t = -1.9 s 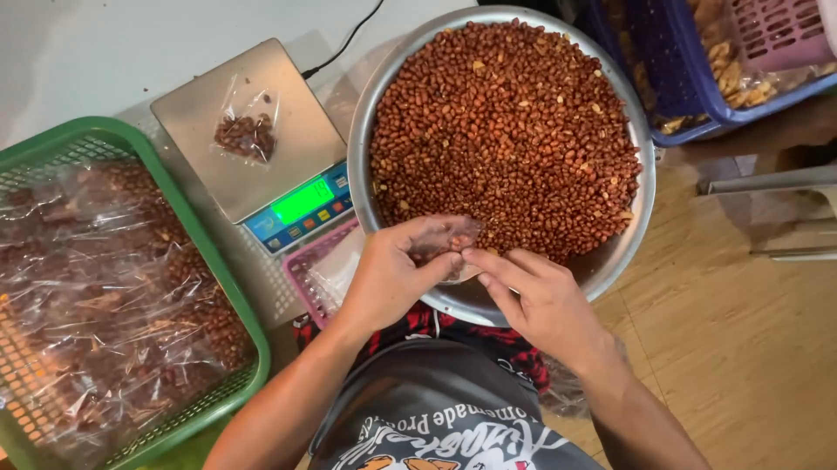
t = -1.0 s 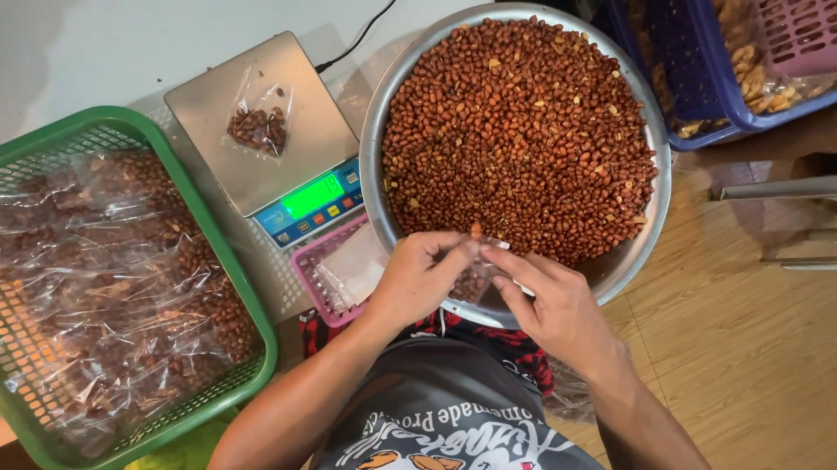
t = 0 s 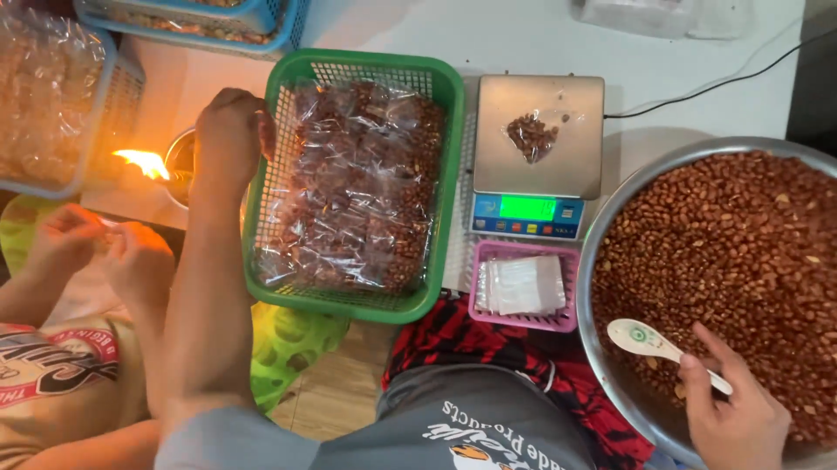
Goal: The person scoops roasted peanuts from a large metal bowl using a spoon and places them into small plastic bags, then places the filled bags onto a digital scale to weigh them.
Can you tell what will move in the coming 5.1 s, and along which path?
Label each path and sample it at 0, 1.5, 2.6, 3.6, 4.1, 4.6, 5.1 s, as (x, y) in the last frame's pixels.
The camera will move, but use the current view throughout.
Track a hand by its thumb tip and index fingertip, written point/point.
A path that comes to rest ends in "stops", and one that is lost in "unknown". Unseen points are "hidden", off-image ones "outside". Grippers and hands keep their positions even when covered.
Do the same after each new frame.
white plastic spoon: (660, 349) (669, 293) (829, 361) (655, 307) (637, 281) (734, 290) (736, 303)
small clear peanut bag: (534, 133) (534, 133) (534, 133) (401, 140) (526, 222) (611, 291) (512, 243)
small clear peanut bag: hidden (525, 276) (661, 277) (523, 137) stops
left hand: (265, 139)/(271, 151) (536, 271)/(542, 268) (666, 264)/(666, 281) (395, 131)/(396, 116) (533, 240)/(475, 137) (595, 325)/(620, 226) (546, 249)/(544, 250)
right hand: (689, 352)/(703, 326) (702, 305)/(688, 298) outside (677, 321)/(680, 318) (656, 288)/(653, 287) (772, 311)/(768, 307) (782, 344)/(771, 342)

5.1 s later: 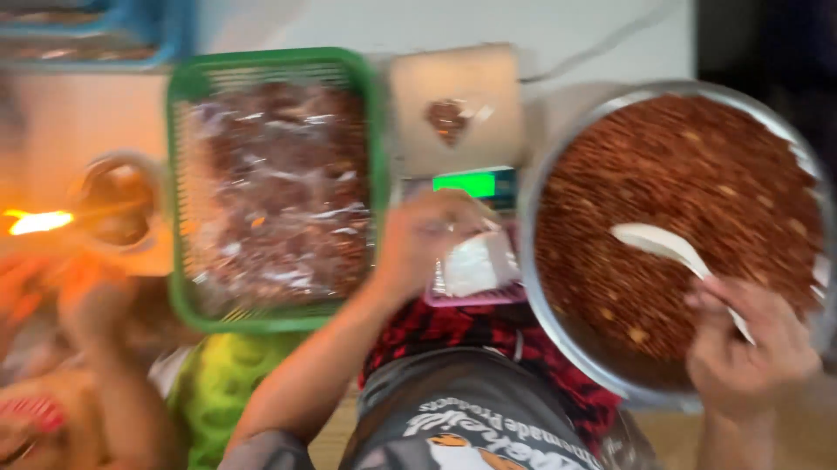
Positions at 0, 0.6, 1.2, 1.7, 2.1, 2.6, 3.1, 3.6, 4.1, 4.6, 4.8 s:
white plastic spoon: (674, 251) (650, 267) (610, 279) (634, 258) (703, 278) (755, 257) (646, 275) (626, 274) (621, 267) (606, 285) (606, 258)
small clear peanut bag: (451, 232) (230, 131) hidden hidden hidden hidden hidden hidden hidden hidden hidden
small clear peanut bag: (451, 120) (451, 120) (451, 120) (451, 120) (451, 120) (451, 120) (452, 74) (225, 122) hidden hidden hidden
small clear peanut bag: hidden hidden hidden (539, 251) (589, 239) (601, 244) (456, 112) stops
left hand: (484, 233)/(485, 233) (255, 136)/(230, 134) (478, 266)/(457, 273) (543, 245)/(544, 248) (584, 229)/(578, 220) (607, 251)/(616, 241) (474, 84)/(472, 69) (236, 121)/(230, 102) (438, 253)/(448, 244) (471, 261)/(467, 258) (465, 262)/(446, 278)
right hand: (719, 282)/(709, 282) (685, 290)/(677, 286) (615, 269)/(622, 283) (668, 267)/(654, 262) (751, 288)/(728, 282) (777, 306)/(780, 294) (678, 294)/(671, 285) (660, 286)/(655, 280) (650, 280)/(646, 271) (611, 283)/(616, 286) (621, 252)/(622, 256)

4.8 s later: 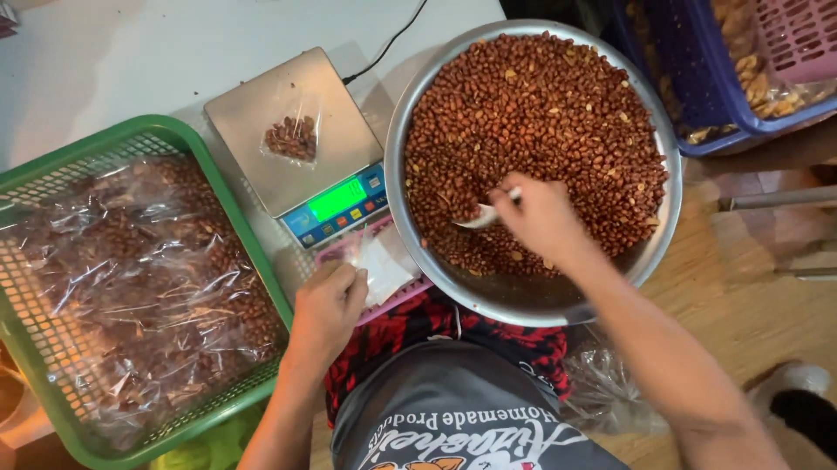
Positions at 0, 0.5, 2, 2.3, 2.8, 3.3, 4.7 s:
white plastic spoon: (485, 214) (477, 209) (541, 210) (505, 230) (471, 214) (482, 217) (496, 213)
small clear peanut bag: (293, 134) (293, 134) (276, 104) (255, 82) (348, 227) (387, 228) (417, 217)
small clear peanut bag: (356, 265) (364, 255) (303, 137) (278, 141) stops
left hand: (362, 274)/(351, 297) (367, 253)/(372, 256) (296, 92)/(298, 117) (277, 103)/(257, 71) (373, 237)/(285, 160) (407, 246)/(365, 172) (427, 239)/(415, 180)
right hand: (494, 205)/(499, 206) (489, 201)/(482, 204) (575, 227)/(569, 214) (527, 228)/(528, 224) (482, 212)/(489, 215) (497, 208)/(503, 218) (522, 207)/(516, 214)

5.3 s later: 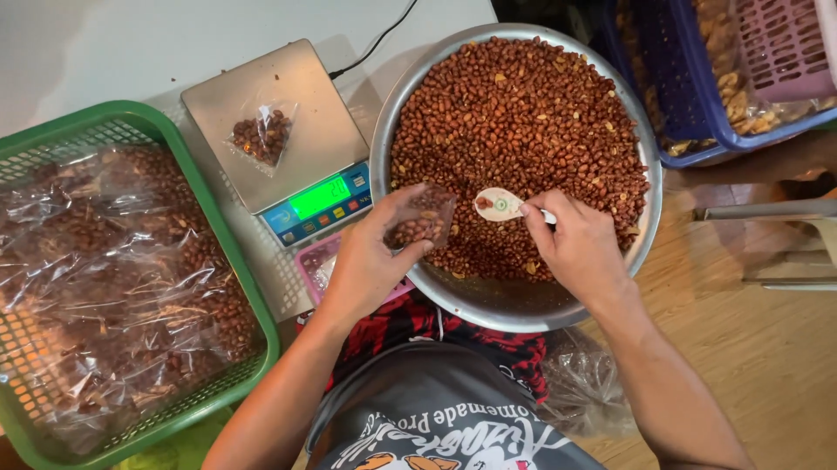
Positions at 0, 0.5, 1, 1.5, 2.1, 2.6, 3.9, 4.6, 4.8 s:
white plastic spoon: (511, 208) (505, 209) (502, 195) (499, 203) (498, 204) (493, 217) (539, 224) (544, 216) (527, 226)
small clear peanut bag: (422, 223) (422, 223) (445, 228) (16, 230) (93, 212) hidden hidden hidden hidden
small clear peanut bag: (263, 134) (263, 134) (263, 134) (263, 134) (263, 134) (263, 134) (263, 134) (269, 104) (257, 95)
small clear peanut bag: hidden hidden hidden hidden hidden hidden (472, 232) (291, 136) (269, 137)
left hand: (430, 245)/(423, 182) (427, 246)/(421, 183) (460, 253)/(448, 192) outside (118, 209)/(52, 203) (371, 271)/(361, 271) (464, 223)/(458, 208) (291, 91)/(292, 118) (280, 102)/(259, 84)
right hand: (525, 208)/(529, 209) (523, 201)/(526, 211) (531, 233)/(524, 236) (529, 216)/(530, 211) (526, 216)/(526, 210) (520, 218)/(516, 212) (567, 223)/(558, 219) (576, 235)/(573, 226) (556, 241)/(554, 230)

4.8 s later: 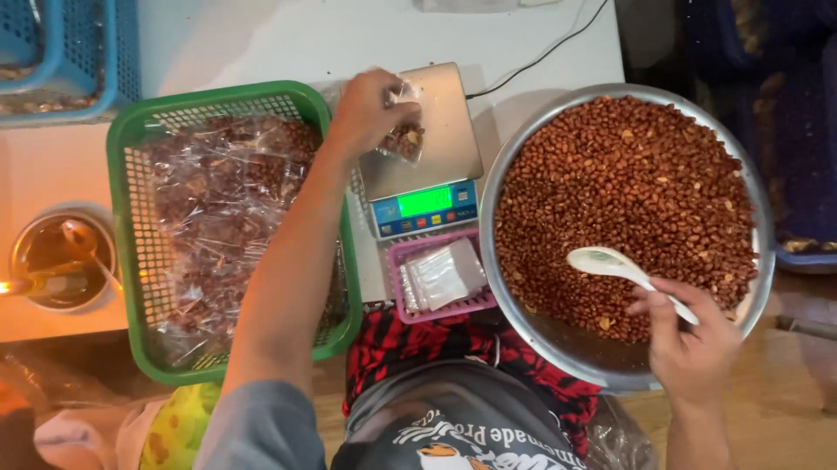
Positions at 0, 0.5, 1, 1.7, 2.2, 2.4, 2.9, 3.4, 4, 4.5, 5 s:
white plastic spoon: (625, 270) (555, 274) hidden hidden (571, 304) (570, 302) (552, 297) (583, 308) hidden hidden (575, 301)
small clear peanut bag: (399, 97) (504, 232) (557, 282) (556, 302) (408, 141) (401, 139) (401, 139) (401, 139) (401, 139) (401, 139) (387, 107)
small clear peanut bag: (404, 138) (404, 138) (404, 138) (404, 138) (398, 105) (395, 93) (535, 250) (564, 279) (564, 285) (562, 297) (389, 140)
left hand: (418, 107)/(403, 88) (519, 270)/(508, 188) (569, 286)/(579, 252) (562, 262)/(566, 273) (413, 90)/(408, 108) (418, 97)/(404, 82) (546, 269)/(531, 189) (579, 293)/(587, 259) (566, 279)/(576, 270) (570, 269)/(579, 262) (428, 100)/(390, 125)
right hand: (654, 292)/(654, 281) (567, 284)/(560, 267) (591, 303)/(567, 281) (580, 304)/(570, 271) (600, 309)/(604, 273) (596, 307)/(596, 279) (569, 306)/(558, 276) (599, 313)/(579, 287) (585, 308)/(570, 282) (579, 306)/(572, 275) (603, 309)/(605, 282)

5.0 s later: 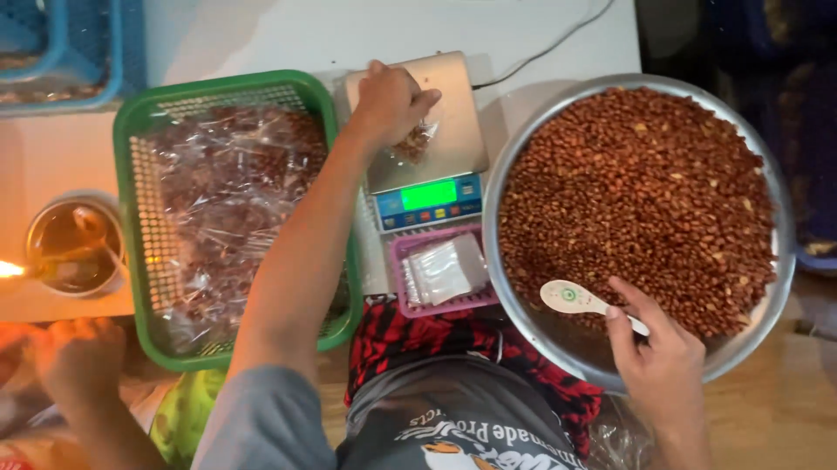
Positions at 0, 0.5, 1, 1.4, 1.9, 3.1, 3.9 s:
white plastic spoon: (585, 303) (582, 299) (586, 296) (586, 275) (560, 235) (669, 269) (619, 279)
small clear peanut bag: (396, 99) (189, 135) (265, 142) hidden hidden hidden hidden
small clear peanut bag: (413, 141) (413, 141) (413, 141) (413, 141) (413, 141) (413, 141) (274, 101)
small clear peanut bag: hidden hidden hidden hidden (420, 272) (585, 271) (398, 119)
left hand: (439, 92)/(399, 118) (178, 157)/(203, 140) (304, 165)/(280, 143) (443, 269)/(434, 269) (437, 273)/(418, 280) (593, 294)/(610, 252) (272, 80)/(269, 76)
right hand: (615, 312)/(617, 284) (614, 298)/(614, 274) (618, 302)/(616, 281) (606, 276)/(607, 278) (574, 234)/(567, 234) (695, 324)/(695, 320) (660, 302)/(654, 290)

